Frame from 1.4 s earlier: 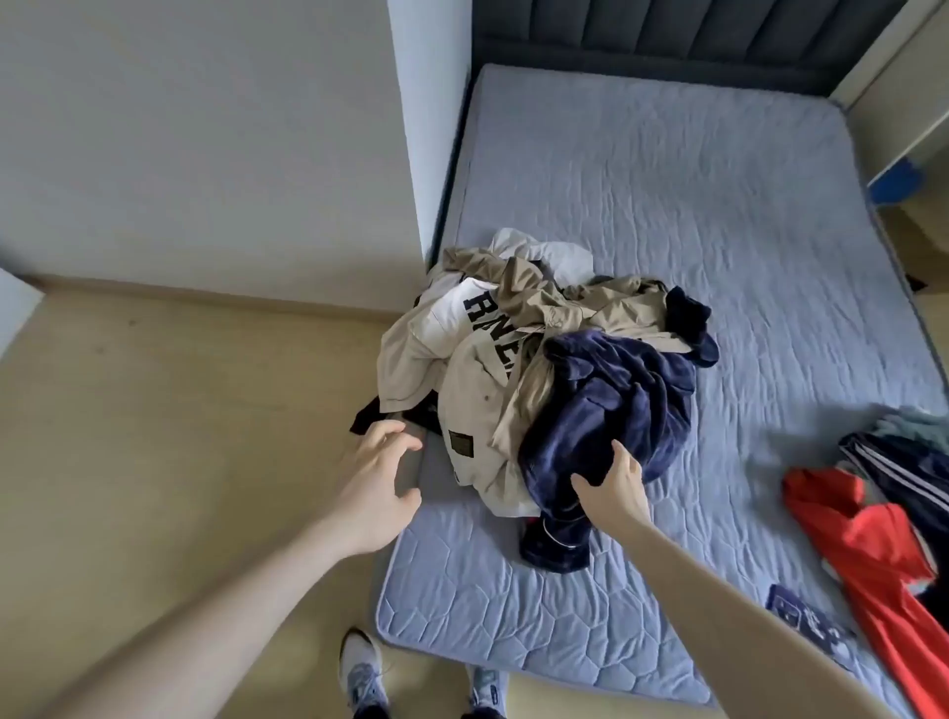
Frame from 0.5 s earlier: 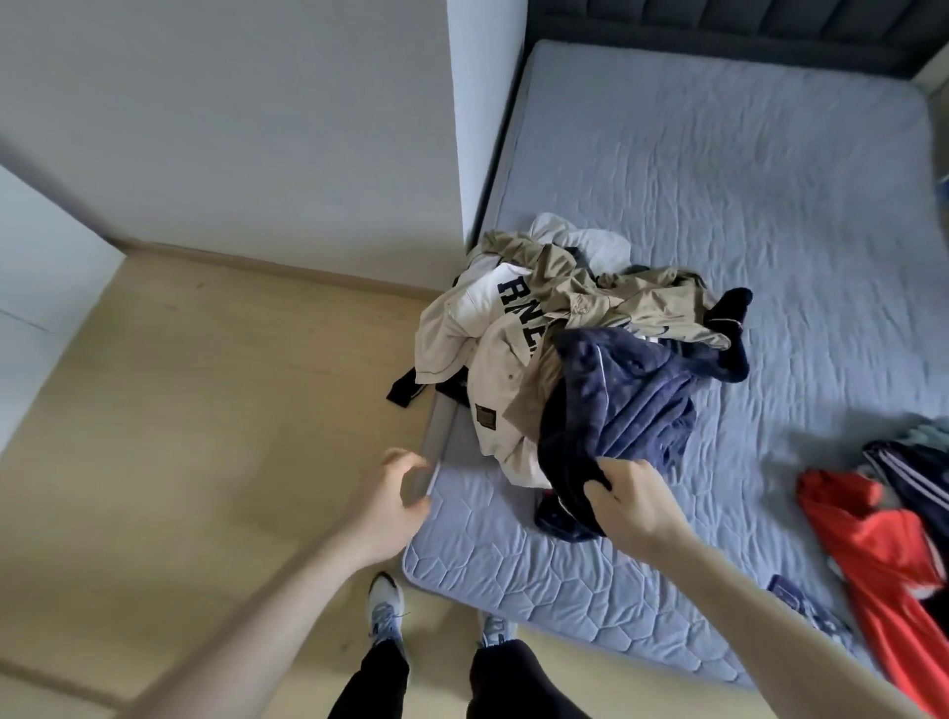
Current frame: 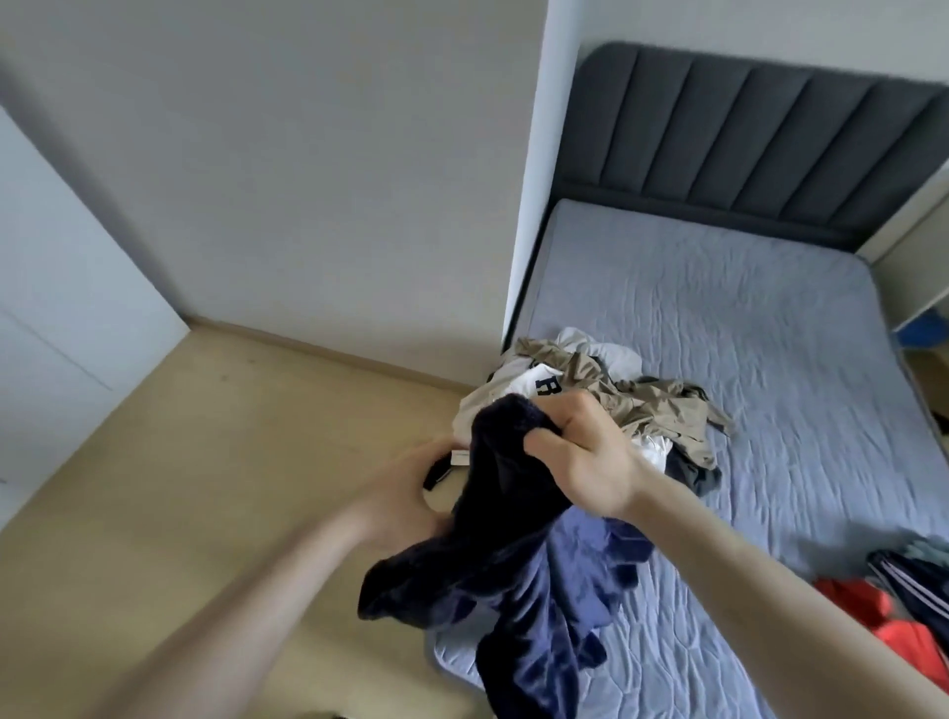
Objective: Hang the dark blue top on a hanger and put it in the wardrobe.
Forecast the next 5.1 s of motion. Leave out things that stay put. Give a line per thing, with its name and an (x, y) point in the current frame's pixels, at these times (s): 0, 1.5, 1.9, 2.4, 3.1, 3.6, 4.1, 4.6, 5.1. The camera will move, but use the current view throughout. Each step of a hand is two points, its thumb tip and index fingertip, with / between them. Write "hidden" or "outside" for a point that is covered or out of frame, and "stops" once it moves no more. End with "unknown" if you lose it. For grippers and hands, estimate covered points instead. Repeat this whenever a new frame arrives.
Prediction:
dark blue velvet top: (526, 563) outside outside outside outside outside outside outside outside
white wardrobe door: (37, 408) (37, 408) (37, 408) (37, 408) outside outside outside stops
left hand: (462, 514)/(487, 446) outside outside outside outside outside outside outside outside
right hand: (532, 436)/(562, 439) outside outside outside outside outside outside outside outside

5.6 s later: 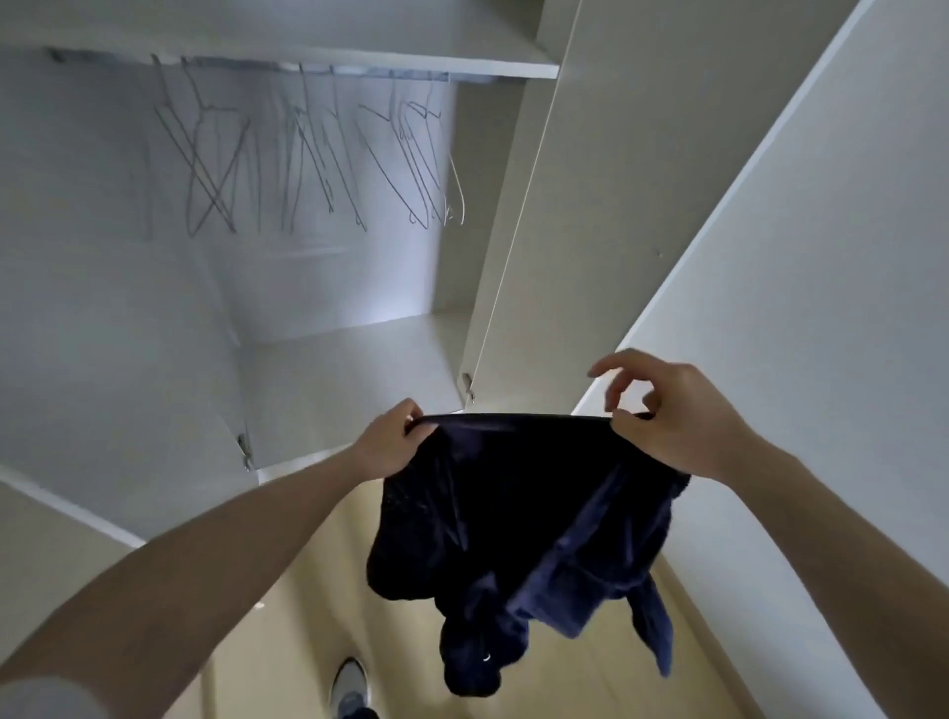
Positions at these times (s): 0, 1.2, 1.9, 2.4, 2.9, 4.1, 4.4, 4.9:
dark blue velvet top: (519, 519) (398, 392) (455, 345) (470, 289) (482, 259) (522, 459) (509, 491) (520, 524)
white wire hanger: (446, 166) (446, 166) (446, 166) (446, 166) (463, 157) (560, 329) (548, 387) (639, 460)
left hand: (432, 421)/(418, 427) (422, 257)/(408, 268) (279, 270)/(270, 263) (459, 192)/(454, 177) (480, 179)/(481, 181) (503, 406)/(511, 398) (441, 531)/(423, 500) (434, 431)/(419, 441)
right hand: (615, 415)/(595, 376) (460, 360)/(476, 312) (421, 244)/(429, 263) (491, 228)/(495, 232) (518, 222)/(521, 231) (548, 338)/(542, 359) (581, 369)/(579, 400) (672, 470)/(675, 518)

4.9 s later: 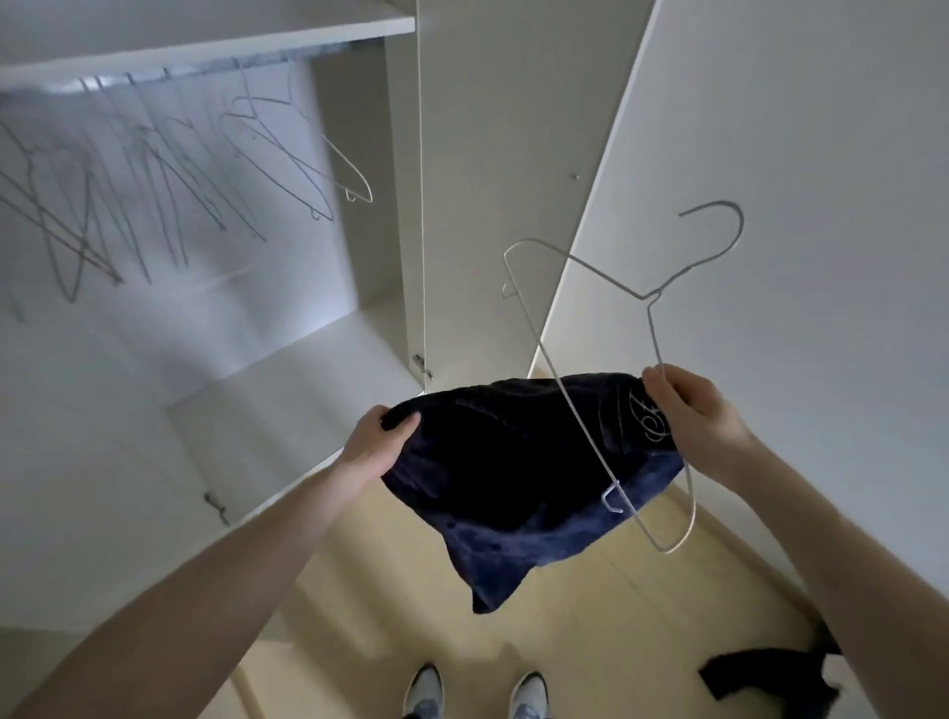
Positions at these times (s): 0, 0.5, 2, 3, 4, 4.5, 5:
dark blue velvet top: (526, 467) (479, 545) (688, 546) (784, 583) (832, 553) outside (945, 667)
white wire hanger: (615, 371) (666, 399) outside outside (893, 311) (945, 311) (838, 351)
left hand: (417, 414)/(404, 429) (486, 376)/(494, 381) (723, 268)/(683, 279) (888, 277)/(799, 313) (804, 306)/(737, 347) (832, 327)/(770, 368) (740, 366)/(677, 401)
right hand: (644, 370)/(658, 410) (728, 430)/(707, 457) outside outside outside outside outside

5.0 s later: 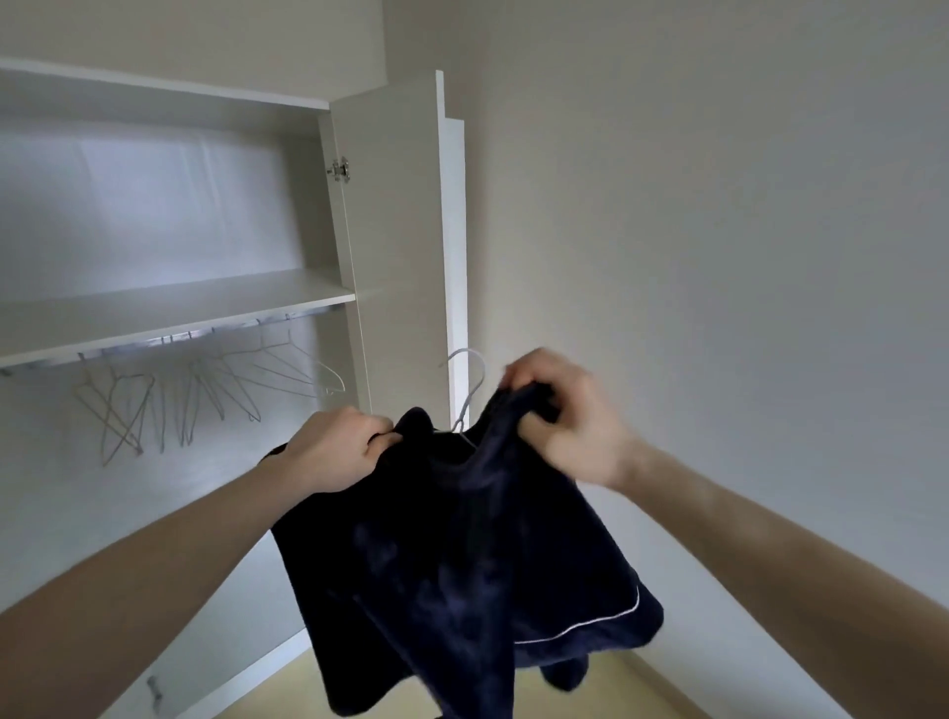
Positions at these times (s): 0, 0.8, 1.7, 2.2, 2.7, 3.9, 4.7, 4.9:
dark blue velvet top: (460, 563) (437, 540) (463, 561) (406, 530) (361, 503) (388, 459) (376, 448) (366, 446)
white wire hanger: (463, 422) (456, 377) (438, 385) (322, 355) (260, 341) (341, 319) (313, 310) (305, 312)
left hand: (395, 428)/(364, 447) (380, 389)/(350, 410) (469, 427)/(448, 434) (350, 392)/(356, 396) (301, 400)/(301, 375) (321, 377)/(322, 363) (303, 368)/(305, 365) (286, 378)/(288, 374)
right hand: (528, 418)/(513, 402) (575, 427)/(562, 411) (476, 432)/(465, 446) (448, 439)/(464, 460) (364, 422)/(367, 441) (383, 384)/(385, 395) (365, 370)/(368, 379) (352, 364)/(357, 374)

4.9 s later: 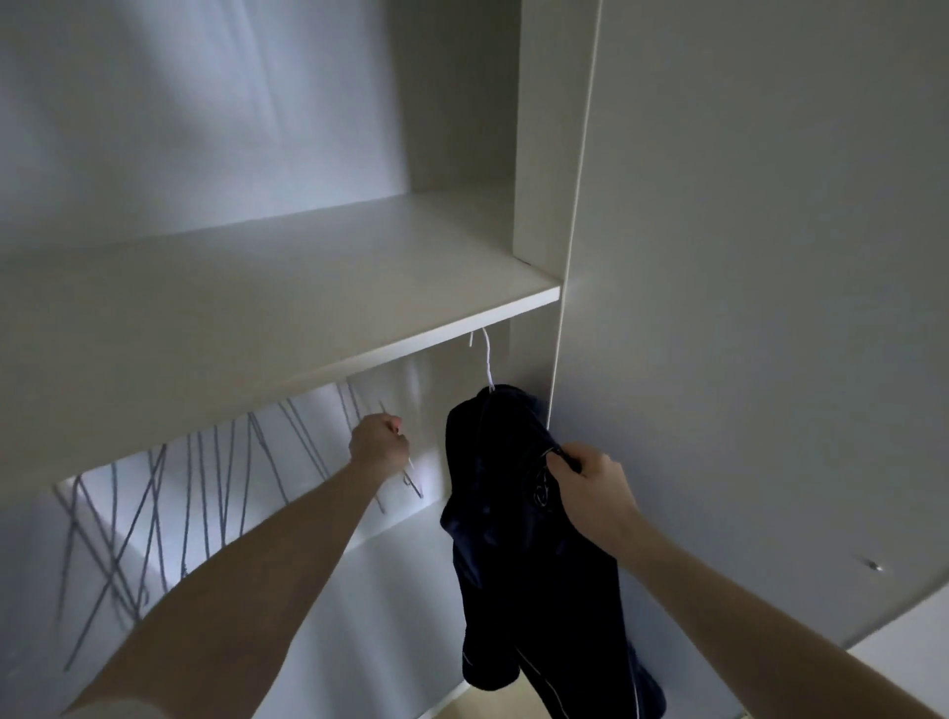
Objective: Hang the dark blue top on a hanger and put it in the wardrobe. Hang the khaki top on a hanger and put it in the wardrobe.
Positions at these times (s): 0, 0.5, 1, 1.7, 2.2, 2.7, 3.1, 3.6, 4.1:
dark blue velvet top: (534, 556) (457, 475) (449, 484) (446, 463) (435, 464) (435, 464) (435, 464) (435, 464) hidden
white wire hanger: (491, 381) hidden hidden hidden hidden hidden (414, 363) hidden hidden
white wire hanger: (391, 442) (352, 461) (361, 469) (388, 451) (390, 459) (412, 537) (490, 687) outside hidden
left hand: (398, 440)/(400, 426) (366, 460)/(360, 436) (360, 456)/(363, 438) (384, 443)/(387, 422) (392, 468)/(398, 442) (441, 617)/(444, 582) outside outside unknown
right hand: (554, 456)/(566, 482) (477, 366)/(476, 381) (462, 397)/(465, 402) (469, 434)/(473, 414) (474, 465)/(469, 443) (508, 579)/(499, 561) outside unknown

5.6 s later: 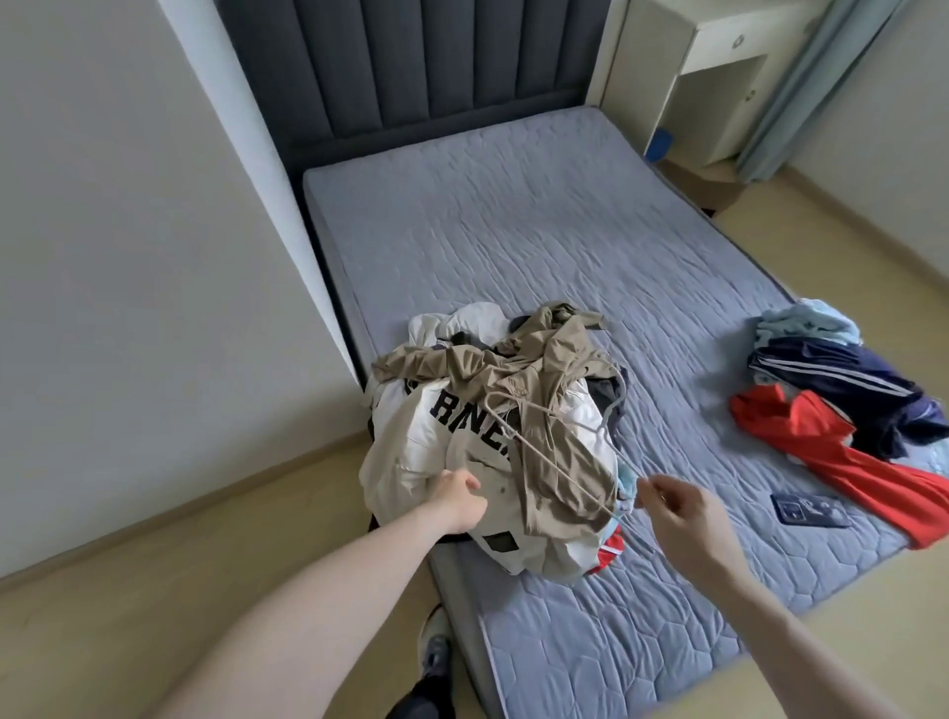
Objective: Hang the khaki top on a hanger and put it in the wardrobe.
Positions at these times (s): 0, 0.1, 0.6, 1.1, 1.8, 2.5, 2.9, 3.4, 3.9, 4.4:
khaki top: (541, 393) (541, 393) (538, 403) (514, 404) outside outside outside outside outside outside
white wire hanger: (578, 452) (578, 431) (584, 414) (600, 430) (240, 673) hidden hidden hidden hidden hidden
left hand: (477, 500)/(477, 485) (504, 497)/(505, 487) (541, 499)/(535, 508) (487, 504)/(467, 512) unknown
right hand: (643, 484)/(647, 517) (642, 463)/(653, 496) (627, 451)/(629, 478) (642, 480)/(633, 512) outside unknown

